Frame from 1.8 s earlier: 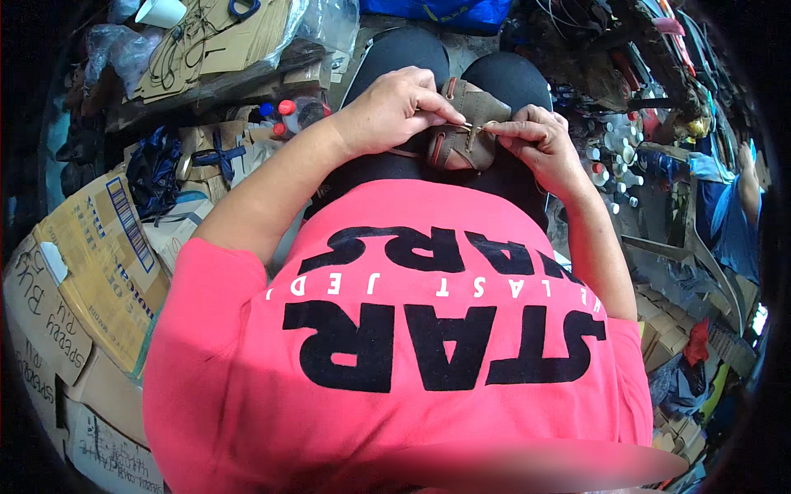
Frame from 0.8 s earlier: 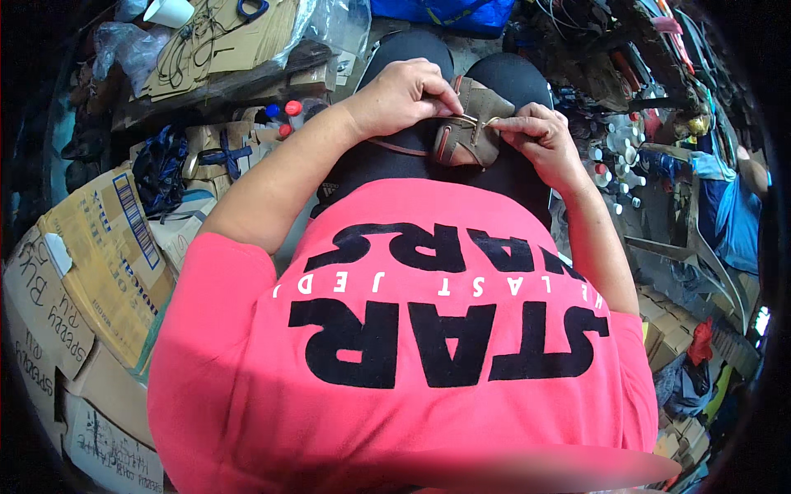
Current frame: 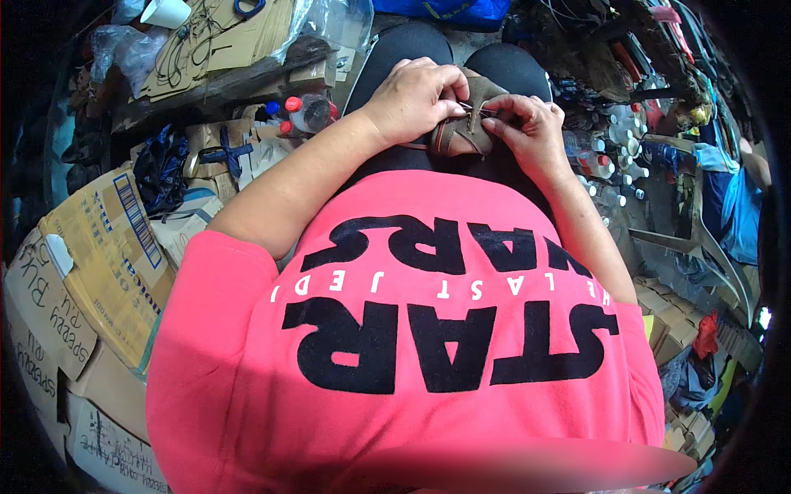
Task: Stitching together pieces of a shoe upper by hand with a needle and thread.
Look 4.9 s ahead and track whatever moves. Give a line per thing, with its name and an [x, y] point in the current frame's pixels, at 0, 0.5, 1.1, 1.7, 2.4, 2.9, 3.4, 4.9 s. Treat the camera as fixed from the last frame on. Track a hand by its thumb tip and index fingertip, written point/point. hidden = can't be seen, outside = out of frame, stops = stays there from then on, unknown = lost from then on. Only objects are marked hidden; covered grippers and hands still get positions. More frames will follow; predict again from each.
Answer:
brown leather shoe upper: [467, 126] [473, 117] [470, 112] [476, 104] [473, 111] stops
tan stitching thread: [471, 133] [496, 120] [474, 109] [479, 95] [463, 92] [460, 93] [466, 96] [476, 100]
metal sewing needle: [482, 114] [498, 113] [555, 129] [532, 116] [496, 99] [491, 97] stops
left hand: [459, 109]/[458, 96] [443, 103]/[440, 96] [335, 79]/[341, 77] [275, 22]/[275, 31] [464, 89]/[475, 62] [460, 92]/[474, 64] [462, 93]/[477, 78] [450, 88]/[458, 81]
right hand: [485, 123]/[487, 109] [510, 121]/[514, 118] [576, 135]/[573, 133] [644, 118]/[636, 120] [515, 106]/[514, 98] [507, 104]/[504, 94] [508, 109]/[499, 97] [511, 107]/[495, 94]

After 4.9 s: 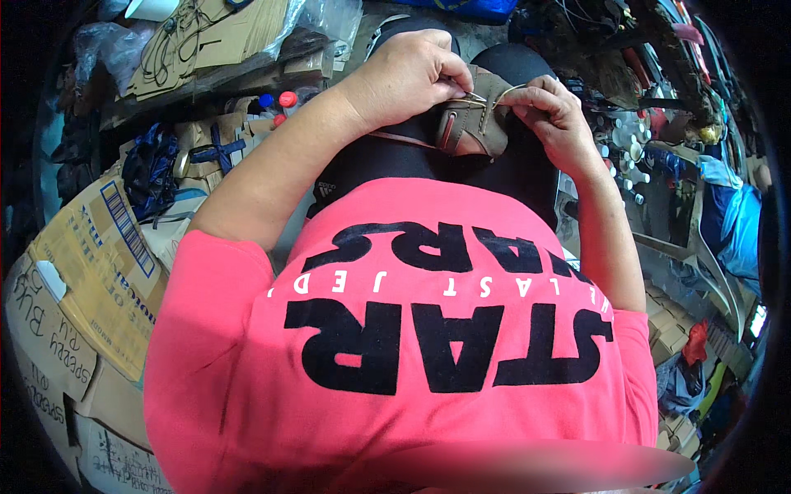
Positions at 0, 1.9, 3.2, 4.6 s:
brown leather shoe upper: [475, 120] [473, 115] [469, 147] [483, 125]
tan stitching thread: [484, 105] [488, 87] hidden [472, 111]
metal sewing needle: [494, 104] hidden hidden [519, 131]
left hand: [458, 91]/[466, 85] [471, 90]/[466, 80] [468, 62]/[472, 71] [482, 106]/[486, 83]
right hand: [520, 113]/[504, 100] [492, 96]/[493, 90] [547, 81]/[529, 87] [537, 142]/[530, 127]

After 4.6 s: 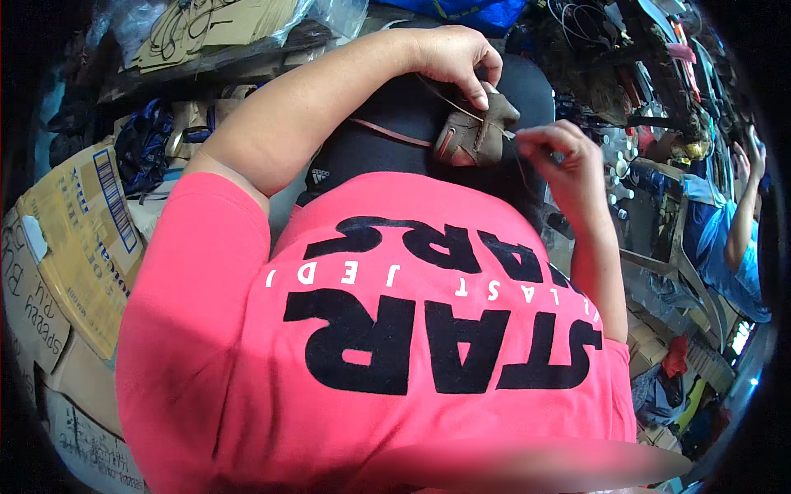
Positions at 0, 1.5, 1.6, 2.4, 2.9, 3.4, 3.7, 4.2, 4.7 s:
tan stitching thread: [467, 112] [485, 144] [486, 145] [486, 127] [487, 126] [481, 122] [481, 122] [480, 123] [472, 123]
metal sewing needle: hidden hidden hidden [470, 115] [471, 114] [471, 113] [470, 113] [473, 114] [486, 120]
metal sewing needle: [510, 135] [483, 118] [477, 116] [490, 119] [490, 119] [489, 118] [488, 119] [491, 119] [469, 116]
left hand: [477, 109]/[482, 89] [477, 106]/[485, 72] [471, 92]/[484, 65] [460, 107]/[469, 104] [462, 114]/[469, 113] [434, 102]/[457, 103] [432, 104]/[456, 106] [441, 110]/[461, 104] [442, 118]/[447, 111]
right hand: [528, 146]/[522, 132] [489, 128]/[498, 123] [495, 133]/[497, 122] [512, 127]/[499, 117] [512, 129]/[499, 117] [508, 131]/[496, 114] [508, 133]/[496, 115] [505, 132]/[497, 116] [499, 137]/[496, 118]

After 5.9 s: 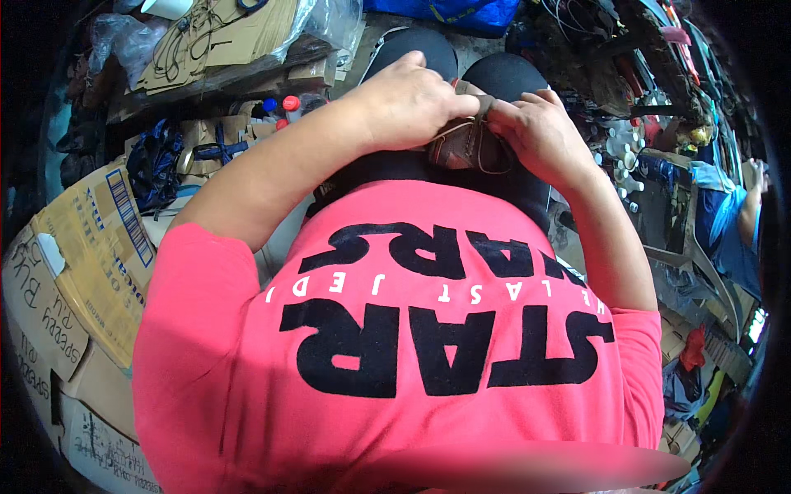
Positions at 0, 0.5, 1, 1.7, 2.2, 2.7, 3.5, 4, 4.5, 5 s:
brown leather shoe upper: [467, 136] [468, 129] [471, 120] [471, 124] stops
tan stitching thread: [478, 138] [478, 120] [477, 109] [470, 109] [466, 112] [461, 113] [461, 114] stops
metal sewing needle: [521, 103] [559, 87] [532, 96] [496, 110] [492, 113] [488, 110] [478, 105] [486, 110] [490, 109] [468, 97]
metal sewing needle: [451, 86] [417, 44] hidden hidden hidden hidden hidden [470, 102] [474, 104] [486, 106]
left hand: [442, 111]/[449, 112] [400, 13]/[403, 22] [411, 52]/[415, 42] [472, 99]/[482, 77] [471, 105]/[484, 85] [469, 108]/[477, 89] [438, 73]/[468, 66] [449, 97]/[459, 93] [442, 100]/[462, 96] [461, 110]/[460, 96]
right hand: [506, 128]/[498, 122] [588, 73]/[570, 72] [571, 125]/[564, 112] [515, 119]/[513, 110] [508, 121]/[500, 108] [498, 120]/[497, 110] [511, 127]/[502, 112] [520, 124]/[498, 107] [510, 123]/[498, 108] [490, 114]/[490, 103]

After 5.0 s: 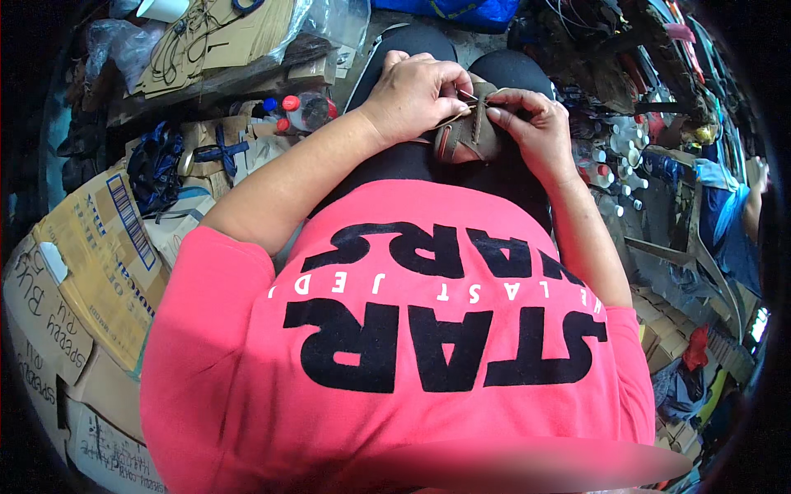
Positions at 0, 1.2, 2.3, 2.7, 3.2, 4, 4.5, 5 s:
brown leather shoe upper: [467, 127] [467, 125] [468, 122] [467, 131] [469, 141] [472, 144] [471, 142] [469, 136]
tan stitching thread: [457, 117] [482, 109] [478, 108] [470, 121] [478, 127] [458, 128] stops
metal sewing needle: [487, 105] hidden hidden hidden hidden [497, 124] [493, 124] [474, 118]
left hand: [461, 109]/[460, 95] [456, 87]/[455, 82] [379, 101]/[354, 92] [399, 75]/[406, 66] [468, 119]/[476, 96] [472, 117]/[478, 99] [470, 117]/[477, 100] [427, 64]/[449, 61]
right hand: [491, 113]/[491, 102] [537, 88]/[531, 93] [551, 145]/[569, 150] [527, 123]/[522, 96] [538, 122]/[527, 91] [507, 135]/[508, 123] [503, 132]/[500, 122] [499, 138]/[497, 128]

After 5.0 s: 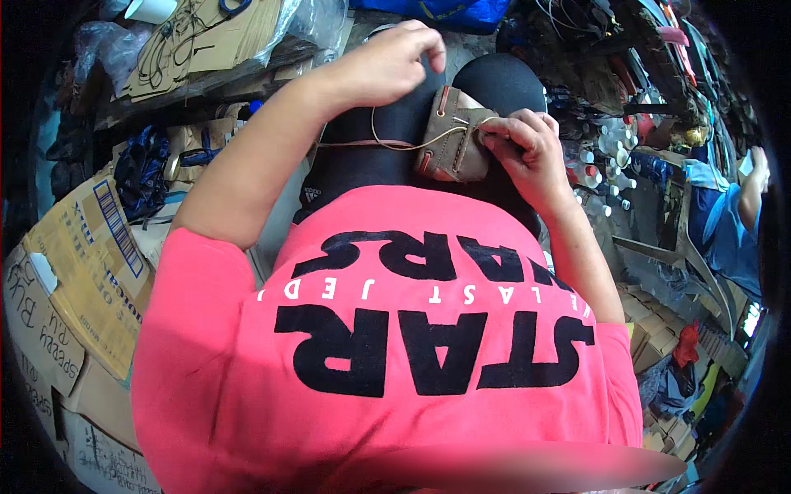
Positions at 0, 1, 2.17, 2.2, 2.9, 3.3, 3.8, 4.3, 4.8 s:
tan stitching thread: [445, 132] [448, 134] [448, 130] [448, 129] [445, 125] [448, 127] [450, 118] [455, 116] [460, 115]
metal sewing needle: [461, 121] [475, 126] [478, 123] [478, 123] [479, 119] [456, 120] [457, 113] hidden hidden
left hand: [414, 67]/[437, 63] [444, 117]/[454, 113] [439, 115]/[452, 112] [439, 115]/[452, 112] [437, 108]/[446, 105] [440, 119]/[445, 110] [449, 112]/[444, 104] [446, 111]/[456, 107] [316, 69]/[320, 71]
right hand: [486, 142]/[484, 131] [500, 134]/[485, 126] [497, 133]/[486, 121] [497, 133]/[486, 120] [491, 133]/[485, 118] [483, 137]/[479, 124] [486, 127]/[492, 125] [499, 129]/[489, 118] [569, 131]/[567, 130]

